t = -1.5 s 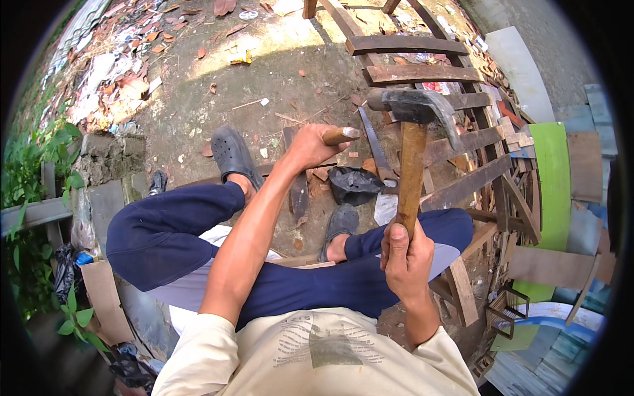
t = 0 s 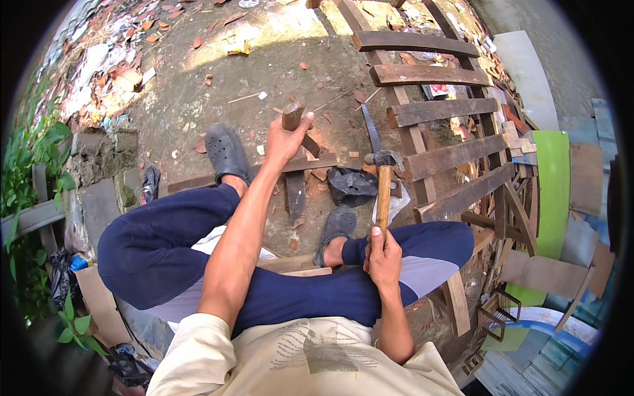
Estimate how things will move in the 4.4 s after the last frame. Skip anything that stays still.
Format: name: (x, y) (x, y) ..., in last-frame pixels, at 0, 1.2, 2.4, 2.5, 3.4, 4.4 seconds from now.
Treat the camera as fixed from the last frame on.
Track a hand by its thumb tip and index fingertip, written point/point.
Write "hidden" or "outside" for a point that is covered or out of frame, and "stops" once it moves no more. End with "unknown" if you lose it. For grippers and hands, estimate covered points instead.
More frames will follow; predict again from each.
claw hammer with wooden handle: (383, 190) (379, 186) (369, 150) (389, 142) (372, 160) (381, 149)
machete with wooden handle: (299, 129) (311, 113) (327, 130) (326, 130) (323, 127) (320, 131)
left hand: (312, 116)/(305, 125) (329, 99)/(321, 105) (358, 134)/(345, 140) (358, 136)/(345, 142) (355, 132)/(344, 138) (349, 133)/(339, 139)
right hand: (376, 228)/(369, 244) (372, 220)/(367, 237) (383, 215)/(391, 226) (391, 215)/(395, 229) (380, 222)/(389, 229) (378, 217)/(387, 229)

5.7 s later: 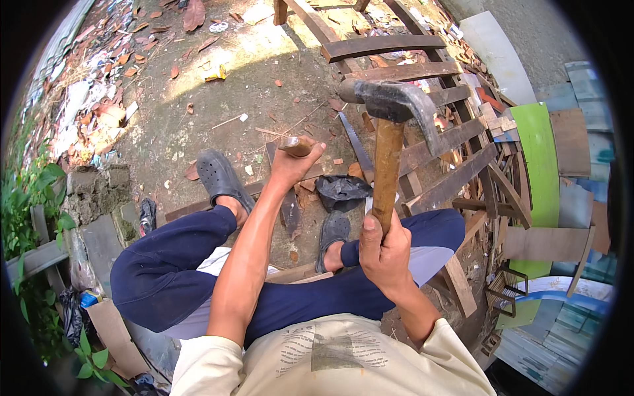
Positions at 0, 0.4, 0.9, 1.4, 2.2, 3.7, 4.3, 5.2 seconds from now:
claw hammer with wooden handle: (387, 158) (316, 178) (367, 170) (355, 166) (338, 170) (379, 164) (374, 154) (360, 172)
machete with wooden handle: (296, 148) (283, 150) (296, 149) (308, 151) (305, 154) (313, 146) (315, 144) (312, 151)
left hand: (323, 147)/(314, 152) (318, 144)/(309, 153) (322, 148)/(312, 152) (331, 153)/(325, 152) (327, 159)/(315, 159) (332, 150)/(319, 151) (332, 151)/(318, 151) (335, 142)/(324, 149)
right hand: (355, 215)/(363, 221) (336, 227)/(350, 224) (348, 223)/(357, 228) (359, 225)/(368, 227) (351, 220)/(362, 227) (364, 211)/(368, 216) (368, 201)/(372, 211) (353, 198)/(356, 213)

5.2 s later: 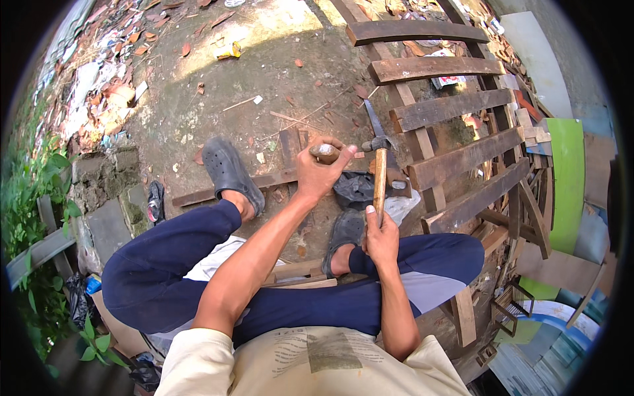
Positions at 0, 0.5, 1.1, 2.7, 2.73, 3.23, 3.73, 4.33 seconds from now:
claw hammer with wooden handle: (380, 178) (371, 175) (371, 174) (377, 183) (378, 184) (377, 175) (371, 179) (358, 159)
machete with wooden handle: (325, 153) (311, 142) (325, 148) (292, 171) (290, 167) (282, 123) (291, 114) (272, 111)
left hand: (353, 145)/(340, 151) (337, 141)/(336, 146) (357, 153)/(348, 162) (320, 158)/(319, 168) (320, 148)/(318, 159) (268, 88)/(272, 90) (310, 99)/(304, 105) (289, 87)/(288, 104)
right hand: (368, 207)/(369, 222) (362, 204)/(364, 221) (362, 206)/(364, 223) (365, 216)/(366, 233) (365, 215)/(367, 233) (364, 206)/(366, 224) (362, 210)/(366, 228) (359, 193)/(364, 213)

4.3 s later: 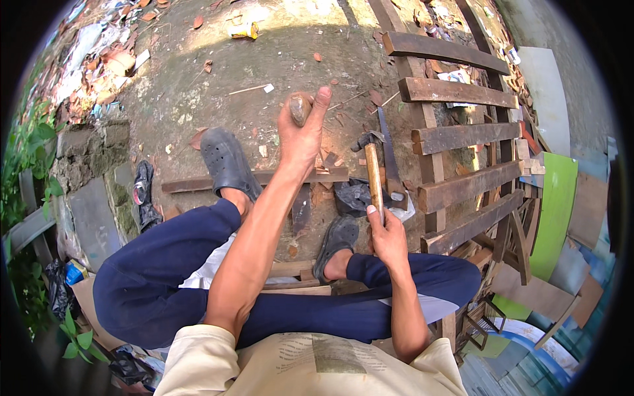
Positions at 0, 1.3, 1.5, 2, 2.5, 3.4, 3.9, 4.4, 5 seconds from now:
claw hammer with wooden handle: (373, 173) (371, 111) (373, 132) (367, 102) (389, 110) (372, 163) (390, 125) (373, 174) (412, 162)
machete with wooden handle: (300, 111) (336, 136) (335, 137) (331, 139) (330, 140) (329, 164) (327, 179) (330, 179) (344, 174)
left hand: (326, 90)/(318, 107) (360, 128)/(345, 138) (361, 131)/(346, 140) (359, 136)/(342, 143) (356, 138)/(341, 145) (354, 160)/(339, 162) (351, 175)/(336, 177) (354, 177)/(338, 176) (366, 179)/(351, 166)
right hand: (370, 208)/(370, 228) (371, 142)/(377, 157) (379, 145)/(388, 163) (372, 129)/(377, 149) (385, 138)/(389, 155) (378, 170)/(389, 187) (386, 149)/(389, 167) (378, 175)/(391, 190) (372, 209)/(381, 206)

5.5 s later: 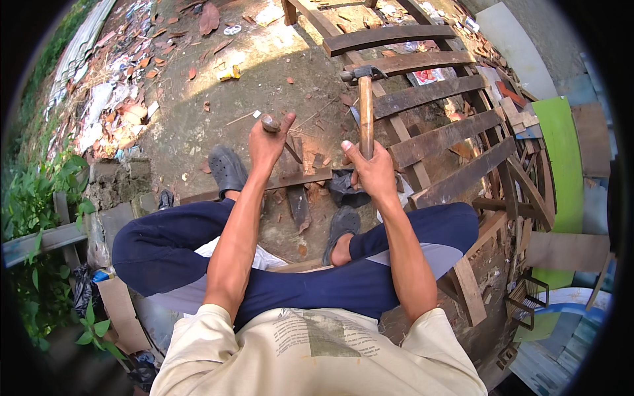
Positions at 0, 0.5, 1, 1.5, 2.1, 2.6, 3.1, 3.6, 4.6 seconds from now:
claw hammer with wooden handle: (367, 111) (367, 111) (361, 113) (362, 109) (327, 119) (337, 155) (378, 141) (376, 151) (373, 149)
machete with wooden handle: (280, 137) (292, 131) (300, 139) (304, 135) (306, 141) (306, 145) (311, 152) (302, 149) (277, 121)
left hand: (291, 118)/(277, 133) (315, 115)/(290, 124) (324, 132)/(303, 137) (323, 137)/(306, 143) (312, 150)/(306, 146) (311, 156)/(306, 151) (311, 164)/(306, 157) (309, 157)/(304, 152) (291, 106)/(281, 126)
right hand: (343, 143)/(353, 154) (348, 141)/(353, 153) (355, 146)/(358, 163) (360, 149)/(366, 168) (345, 181)/(361, 185) (352, 210)/(363, 213) (365, 214)/(378, 216) (371, 216)/(379, 222) (355, 193)/(366, 196)

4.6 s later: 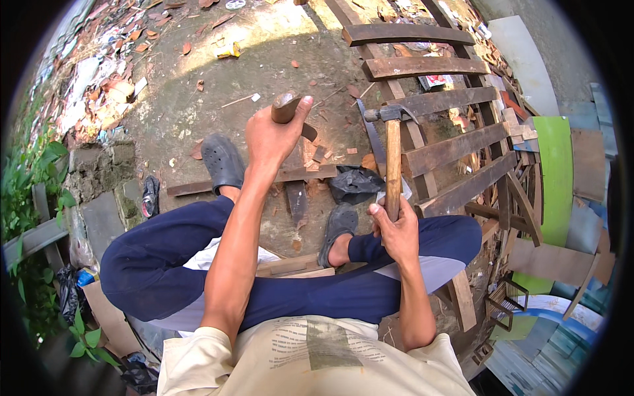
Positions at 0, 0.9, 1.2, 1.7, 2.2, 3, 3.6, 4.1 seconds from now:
claw hammer with wooden handle: (393, 158) (421, 121) (456, 140) (473, 161) (466, 147) (489, 164) (478, 152) (476, 150)
machete with wooden handle: (292, 116) (376, 146) (393, 173) (412, 187) (406, 180) (424, 194) (422, 182) (415, 183)
long notched wooden plank: (248, 179) (248, 179) (248, 179) (248, 179) (248, 179) (258, 189) (262, 188) (259, 174)
left hand: (313, 101)/(295, 121) (376, 163)/(368, 146) (316, 154)/(306, 136) (311, 173)/(307, 165) (310, 175)/(307, 161) (297, 197)/(285, 172) (291, 203)/(275, 173) (283, 181)/(277, 164)
right hand: (371, 204)/(380, 206) (369, 168)/(387, 154) (391, 178)/(408, 161) (411, 192)/(428, 177) (402, 187)/(419, 170) (425, 198)/(442, 183) (421, 187)/(435, 171) (415, 189)/(431, 171)

